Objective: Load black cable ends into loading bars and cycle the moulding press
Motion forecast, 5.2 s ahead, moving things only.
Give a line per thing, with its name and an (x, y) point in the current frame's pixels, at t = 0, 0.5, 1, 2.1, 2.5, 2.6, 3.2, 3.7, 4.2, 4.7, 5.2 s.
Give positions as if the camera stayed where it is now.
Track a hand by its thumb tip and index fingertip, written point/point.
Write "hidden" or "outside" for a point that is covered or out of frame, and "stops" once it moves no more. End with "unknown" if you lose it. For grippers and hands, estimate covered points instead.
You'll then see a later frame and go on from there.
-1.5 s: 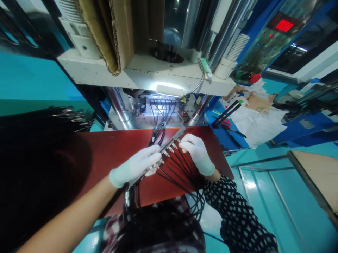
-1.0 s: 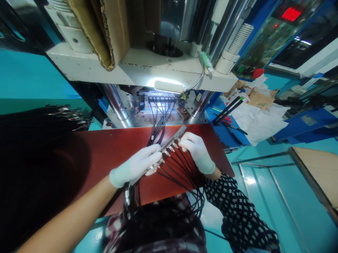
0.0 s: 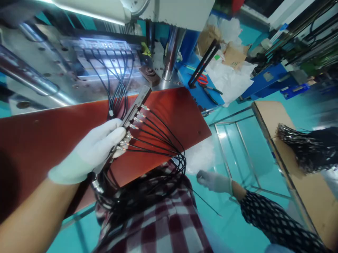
metal loading bar: (126, 126) (116, 123) (105, 122) (115, 113) (109, 114) (112, 116) (99, 111) (99, 112) (106, 114) (116, 116) (114, 116)
looped bundle of black cables: (151, 193) (147, 201) (147, 211) (137, 196) (127, 203) (127, 201) (126, 198) (127, 198) (126, 202) (128, 200) (128, 198)
left hand: (128, 130)/(123, 139) (115, 125)/(120, 131) (100, 118)/(110, 130) (113, 121)/(117, 135) (113, 115)/(113, 129) (115, 117)/(115, 132) (104, 111)/(109, 127) (105, 112)/(110, 127) (111, 116)/(111, 129) (117, 119)/(113, 133) (119, 119)/(112, 134)
right hand: (199, 181)/(196, 183) (199, 180)/(197, 179) (215, 147)/(222, 130) (154, 124)/(161, 109) (152, 172)/(145, 175) (149, 171)/(143, 173) (114, 165)/(112, 156) (115, 150)/(117, 159) (117, 148)/(117, 159) (121, 155)/(119, 153) (124, 149)/(122, 151)

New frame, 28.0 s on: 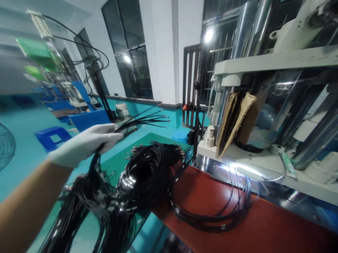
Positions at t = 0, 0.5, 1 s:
bunch of black cables: (98, 155) outside outside
left hand: (125, 135)/(115, 142) outside unknown

